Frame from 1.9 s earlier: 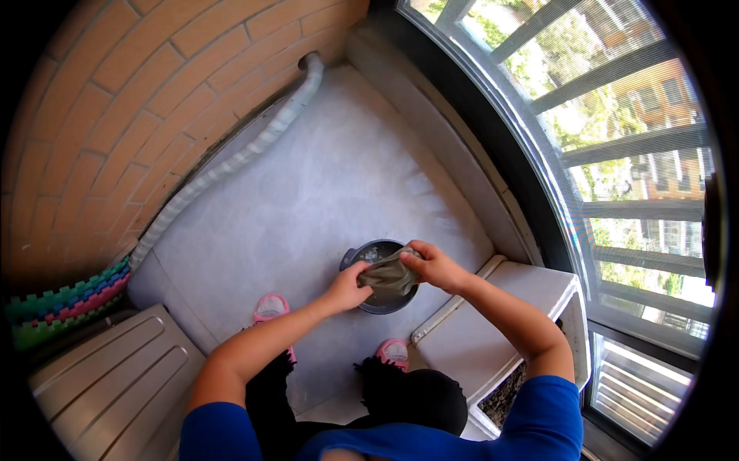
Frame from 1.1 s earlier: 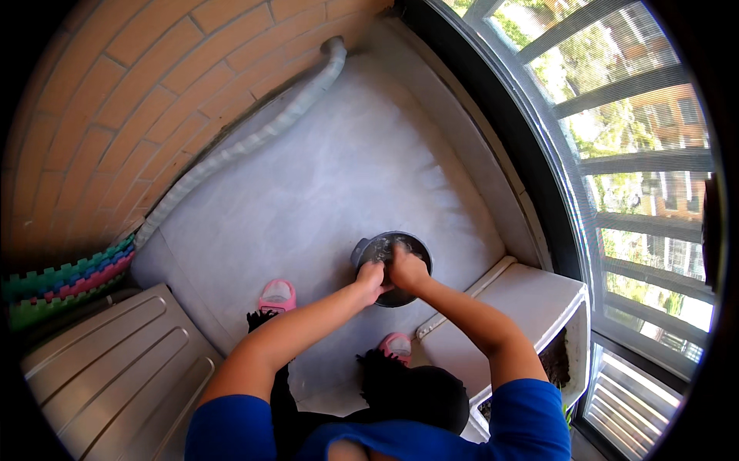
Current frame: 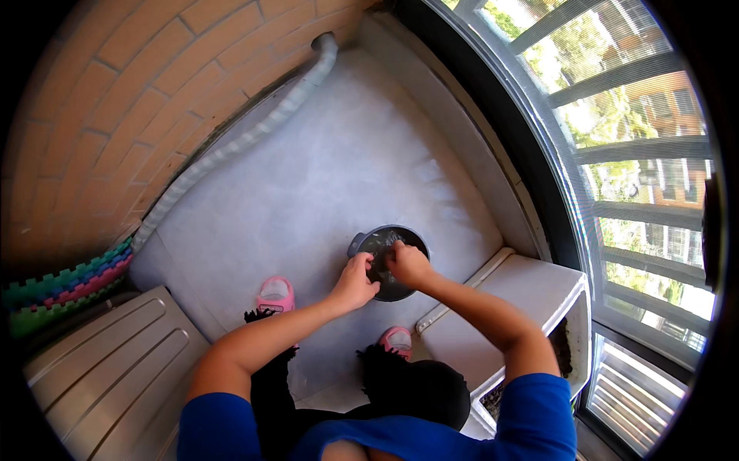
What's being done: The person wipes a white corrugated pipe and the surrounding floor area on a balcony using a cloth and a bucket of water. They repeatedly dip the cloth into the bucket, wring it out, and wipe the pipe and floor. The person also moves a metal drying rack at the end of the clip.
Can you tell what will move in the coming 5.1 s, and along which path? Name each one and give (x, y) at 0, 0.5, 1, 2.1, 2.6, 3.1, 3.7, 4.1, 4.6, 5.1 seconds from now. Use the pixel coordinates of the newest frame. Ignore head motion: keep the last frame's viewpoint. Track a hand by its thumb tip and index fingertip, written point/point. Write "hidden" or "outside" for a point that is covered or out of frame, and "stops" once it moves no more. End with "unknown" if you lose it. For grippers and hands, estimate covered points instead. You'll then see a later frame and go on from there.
grey-green cloth: (381, 260) (396, 259) (407, 265) (388, 275) (427, 248) (410, 197) (321, 176) (311, 247) (342, 149) (375, 262)
small dark grey bucket: (389, 263) (389, 263) (389, 263) (389, 263) (389, 263) (385, 266) (283, 271) (248, 257) (282, 261) (309, 249)
left hand: (376, 283)/(373, 261) (395, 263)/(387, 253) (388, 268)/(386, 258) (385, 257)/(382, 276) (357, 275)/(343, 281) (352, 281)/(353, 268) (254, 299)/(256, 281) (230, 295)/(231, 277) (264, 293)/(264, 274) (286, 279)/(286, 259)
right hand: (389, 261)/(396, 252) (404, 261)/(397, 262) (398, 281)/(400, 285) (387, 275)/(394, 267) (421, 264)/(422, 243) (405, 206)/(408, 193) (331, 179)/(315, 169) (325, 247)/(314, 245) (353, 155)/(346, 147) (384, 253)/(374, 250)

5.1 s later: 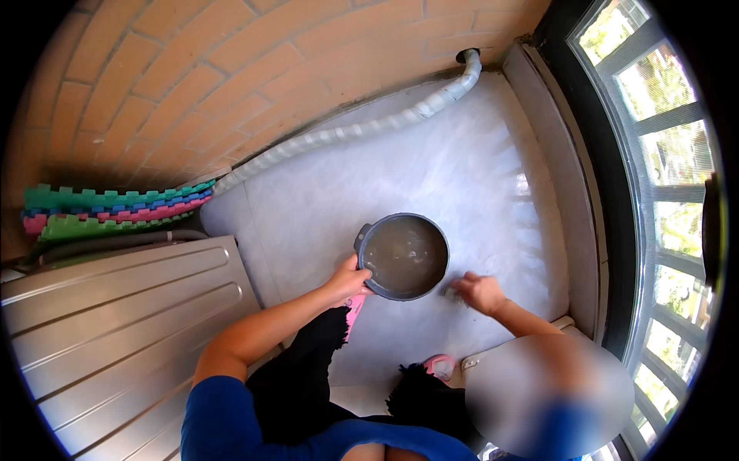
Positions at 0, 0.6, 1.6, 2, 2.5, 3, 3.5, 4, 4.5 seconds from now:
grey-green cloth: (455, 288) (476, 271) (484, 293) (493, 301) (473, 316) (454, 323) (504, 280) stops
small dark grey bucket: (404, 256) (422, 247) stops
small metal clip: (492, 298) (492, 298) (492, 298) (492, 298) (492, 298) (492, 298) (492, 298) (476, 302) (474, 297)
left hand: (370, 275)/(375, 255) (390, 262)/(392, 245) (388, 286)/(388, 273) (391, 297)/(392, 290) (391, 307)/(395, 305) (390, 309)/(392, 308) (389, 310)/(391, 309) (390, 311)/(392, 308) (392, 288)/(394, 284)
right hand: (467, 283)/(459, 276) (495, 265)/(492, 256) (493, 302)/(495, 292) (497, 311)/(504, 304) (477, 319)/(481, 322) (450, 325)/(452, 323) (506, 299)/(510, 291) (471, 303)/(476, 292) (468, 292)/(469, 292)

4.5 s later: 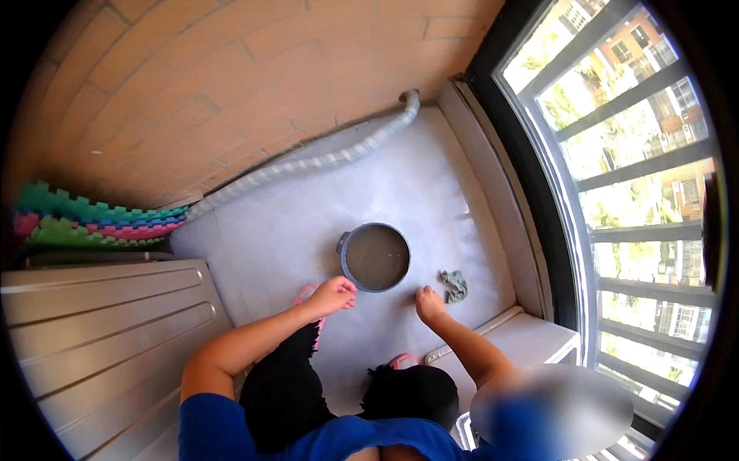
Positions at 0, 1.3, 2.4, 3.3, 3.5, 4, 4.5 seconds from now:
small metal clip: (423, 289) (445, 346) outside hidden hidden hidden hidden
left hand: (351, 294)/(353, 291) (287, 365)/(293, 359) outside/(308, 453) outside outside outside outside
right hand: (419, 297)/(420, 297) (442, 329)/(443, 331) (436, 421)/(437, 420) outside outside unknown

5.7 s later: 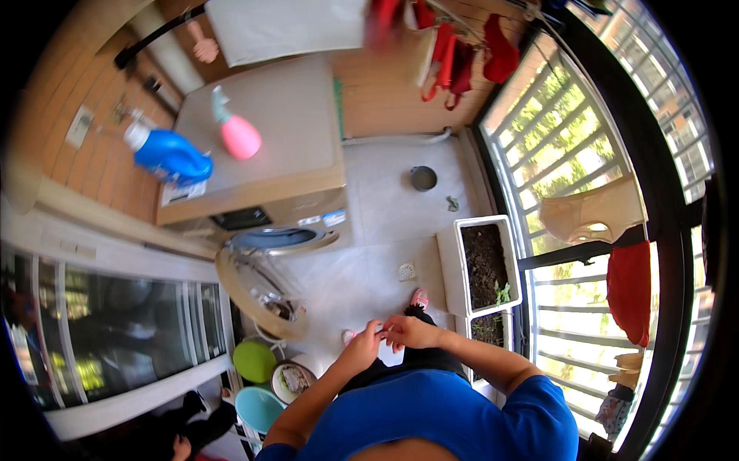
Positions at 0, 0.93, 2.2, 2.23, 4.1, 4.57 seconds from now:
small metal clip: hidden (448, 194) hidden hidden (491, 386) (483, 440)
metal clip drying rack with red and white laundry: (433, 44) (433, 44) (441, 32) (443, 32) (487, 273) (511, 355)
left hand: (378, 335)/(377, 326) (453, 141)/(454, 139) (423, 1)/(432, 5) outside/(434, 4) (511, 271)/(505, 277) (533, 360)/(528, 366)
right hand: (388, 334)/(386, 330) (451, 202)/(453, 206) (508, 210)/(505, 213) (508, 209)/(504, 212) (495, 385)/(487, 384) (481, 439)/(477, 435)

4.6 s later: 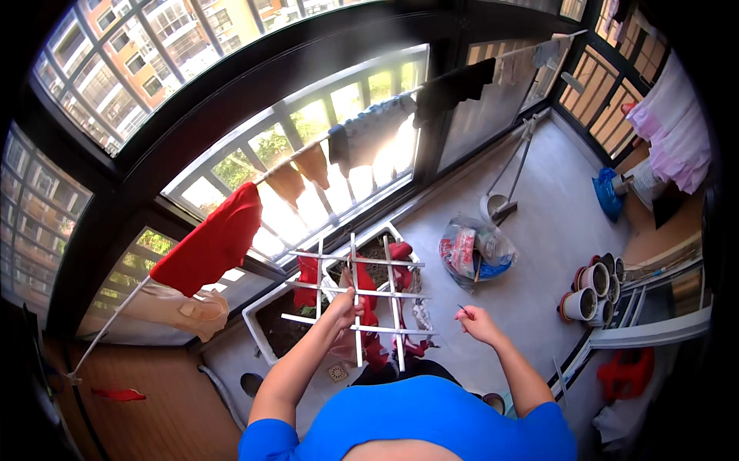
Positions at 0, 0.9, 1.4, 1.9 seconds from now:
metal clip drying rack with red and white laundry: (358, 300) (418, 203) (424, 208) (434, 198)
black garment: (454, 90) (454, 90) (437, 96) (473, 95)
left hand: (351, 287)/(360, 292) (416, 177)/(423, 178) (416, 186)/(424, 186) (426, 171)/(434, 171)
right hand: (459, 314)/(456, 319) (496, 168)/(491, 171) (485, 64)/(483, 64) (510, 59)/(514, 65)

